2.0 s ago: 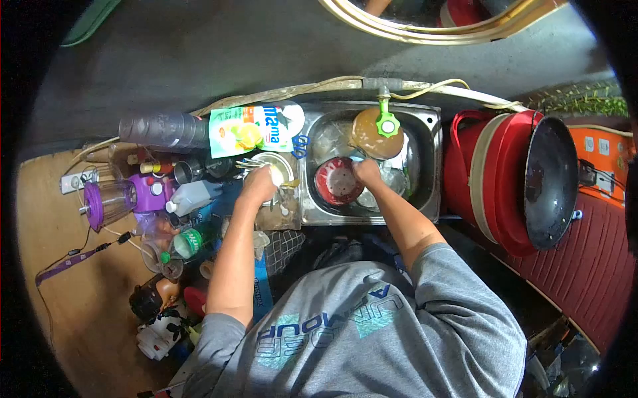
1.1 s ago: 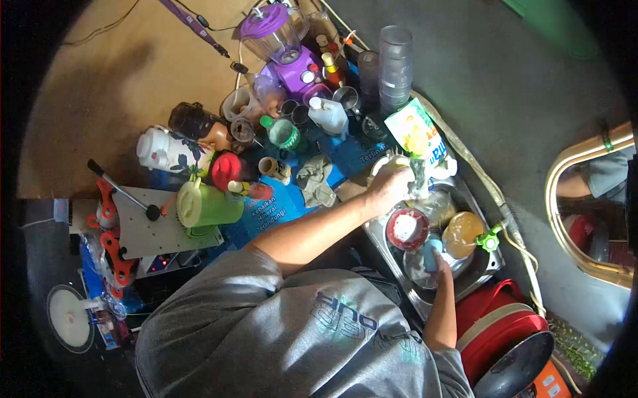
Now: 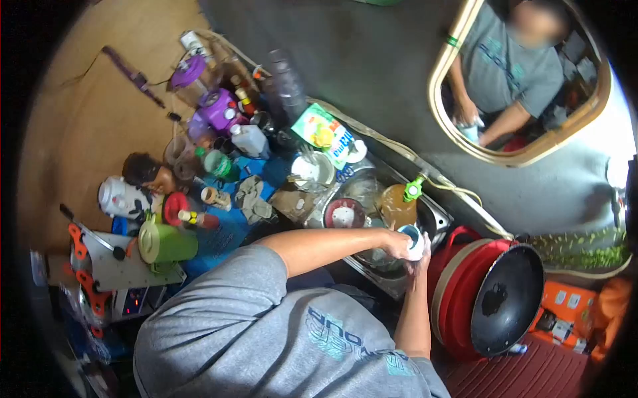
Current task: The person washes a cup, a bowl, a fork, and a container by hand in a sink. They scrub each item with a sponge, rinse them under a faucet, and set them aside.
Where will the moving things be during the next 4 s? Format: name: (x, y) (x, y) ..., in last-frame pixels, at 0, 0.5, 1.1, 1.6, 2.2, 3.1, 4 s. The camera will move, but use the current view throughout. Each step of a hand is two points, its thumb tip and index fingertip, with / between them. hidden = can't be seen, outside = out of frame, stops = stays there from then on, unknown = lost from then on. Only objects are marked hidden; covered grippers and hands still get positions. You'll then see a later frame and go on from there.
light blue plastic cup: (410, 239) (402, 234) (399, 240) (411, 231) (415, 240) (395, 281) outside
yellow-green sponge: (417, 249) (413, 245) (402, 254) (420, 229) (426, 230) hidden outside
left hand: (407, 260)/(402, 253) (410, 251)/(408, 247) (401, 255)/(408, 246) (414, 238)/(417, 234) (414, 236)/(415, 233) (394, 290)/(396, 277) outside
right hand: (425, 229)/(415, 225) (413, 233)/(404, 232) (414, 229)/(405, 229) (429, 232)/(423, 229) (423, 237)/(414, 234) (385, 333)/(392, 324) outside

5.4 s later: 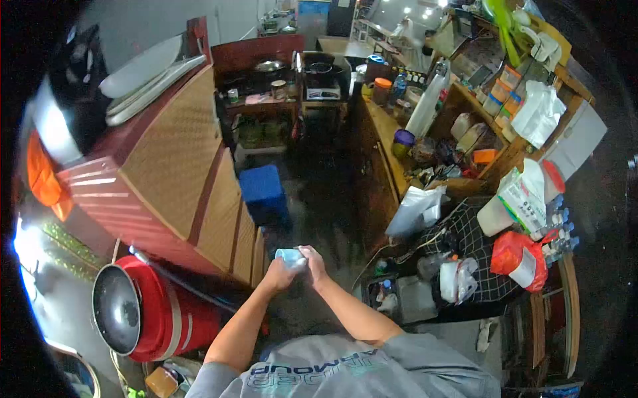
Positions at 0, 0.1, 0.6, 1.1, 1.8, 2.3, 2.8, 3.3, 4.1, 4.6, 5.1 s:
light blue plastic cup: (288, 258) (277, 276) outside outside outside (154, 394) (153, 394) (165, 378) (166, 395) (163, 390) (162, 386)
yellow-green sponge: (298, 264) (289, 282) outside outside outside outside stops
left hand: (304, 262)/(299, 262) (294, 278)/(291, 278) outside outside outside (129, 395)/outside outside (147, 378)/(154, 382) (152, 380)/(157, 381) (167, 387)/(168, 388) (157, 385)/(160, 386)
right hand: (302, 245)/(295, 247) (291, 261)/(284, 263) (171, 390)/(169, 392) outside outside outside/(146, 389) outside/(151, 392) (164, 385)/(162, 374) outside/(163, 391) (158, 395)/(153, 386) (158, 390)/(157, 385)

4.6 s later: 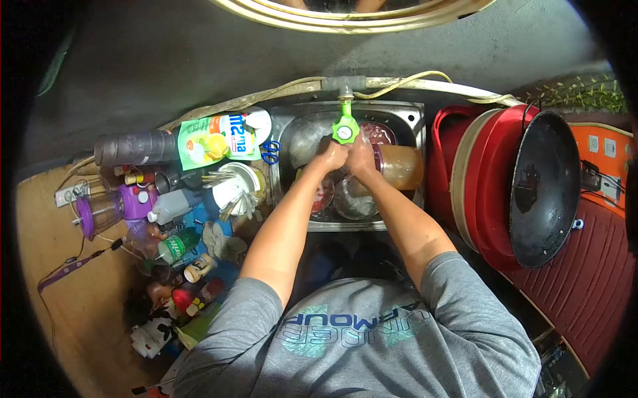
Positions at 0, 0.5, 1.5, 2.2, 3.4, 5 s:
light blue plastic cup: (364, 168) (357, 148) (351, 148) (351, 159) (360, 156) (357, 164)
left hand: (346, 142)/(342, 139) (354, 134)/(350, 136) (360, 141)/(353, 132) (357, 146)/(356, 142) (362, 144)/(361, 134) (364, 151)/(355, 136)
right hand: (341, 145)/(353, 132) (351, 145)/(356, 137) (365, 142)/(359, 139) (367, 169)/(360, 164) (376, 172)/(369, 168) (363, 159)/(353, 150)

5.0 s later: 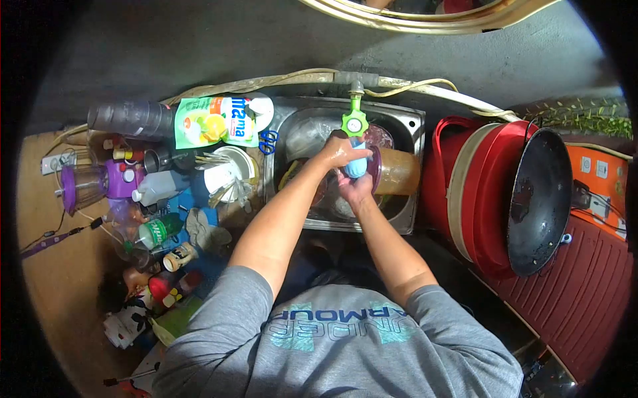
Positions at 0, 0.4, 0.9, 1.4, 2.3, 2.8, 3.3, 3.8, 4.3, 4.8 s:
light blue plastic cup: (356, 162) (353, 164) (355, 169) (106, 278) (134, 245) hidden hidden hidden hidden hidden
orange container with purple lid: (394, 172) (394, 172) (350, 182) (358, 176) (376, 171) (389, 170) (406, 199) (405, 209) (404, 210) (397, 180)
left hand: (366, 150)/(358, 134) (355, 148)/(354, 143) (325, 166)/(339, 158) (111, 266)/(104, 266) (119, 263)/(106, 250) (312, 216)/(308, 204) (338, 143)/(339, 142) (331, 155)/(331, 151) (351, 171)/(338, 163) (323, 166)/(320, 165)
right hand: (361, 159)/(352, 149) (360, 152)/(352, 144) (350, 139)/(336, 132) (331, 130)/(330, 135) (371, 172)/(390, 146) (398, 169)/(419, 161) (431, 209)/(418, 195) (433, 217)/(422, 202) (433, 217)/(423, 202) (420, 196)/(410, 187)

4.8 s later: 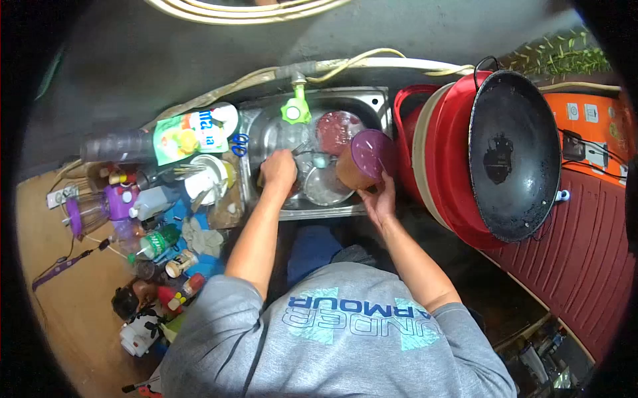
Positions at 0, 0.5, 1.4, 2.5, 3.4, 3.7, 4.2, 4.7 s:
yellow-green sponge: (277, 174) (277, 174) (277, 174) (217, 170) (279, 149) (282, 143) (285, 137) (274, 140)
metal fork: (311, 154) (317, 149) (311, 172) (309, 196) (283, 173) (289, 168) (292, 162) (284, 165)
left hand: (288, 158)/(286, 157) (307, 169)/(304, 154) (215, 198)/(218, 191) (203, 177)/(206, 170) (272, 150)/(268, 146) (276, 146)/(279, 143) (276, 140)/(274, 141) (270, 141)/(270, 134)
right hand: (387, 171)/(378, 164) (321, 136)/(312, 138) (301, 152)/(299, 161) (300, 175)/(297, 180) (278, 173)/(281, 184) (288, 161)/(289, 173) (292, 157)/(294, 172) (285, 160)/(289, 173)

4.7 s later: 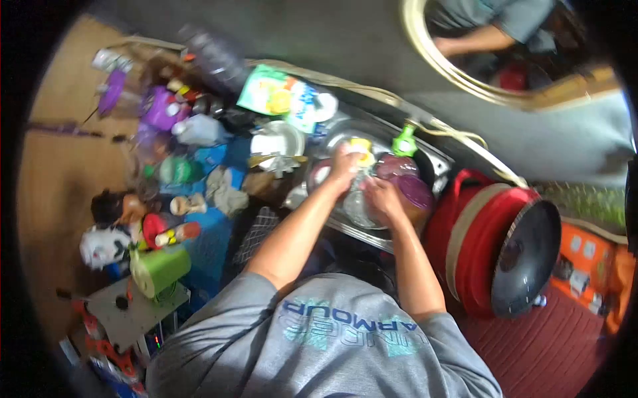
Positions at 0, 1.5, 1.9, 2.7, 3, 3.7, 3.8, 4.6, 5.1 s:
yellow-green sponge: (359, 152) (329, 130) (339, 143) (248, 191) (229, 154) hidden hidden (293, 132) (351, 143)
metal fork: (365, 179) (340, 145) (323, 127) (296, 136) (272, 138) hidden hidden hidden hidden
black bowl with red inside: (395, 167) (395, 167) (395, 167) (395, 167) (395, 167) (395, 167) (397, 168) (384, 160) (406, 189)
left hand: (365, 153)/(366, 147) (323, 136)/(323, 143) (324, 154)/(324, 156) (241, 199)/(244, 196) (224, 162)/(217, 159) (285, 143)/(285, 143) (286, 144)/(285, 145) (287, 128)/(293, 118) (337, 124)/(352, 120)
right hand: (369, 176)/(365, 187) (344, 154)/(340, 173) (334, 141)/(309, 144) (297, 124)/(293, 124) (271, 139)/(284, 141) (374, 181)/(379, 178) (376, 172)/(382, 168) (389, 157)/(390, 158) (429, 198)/(422, 189)

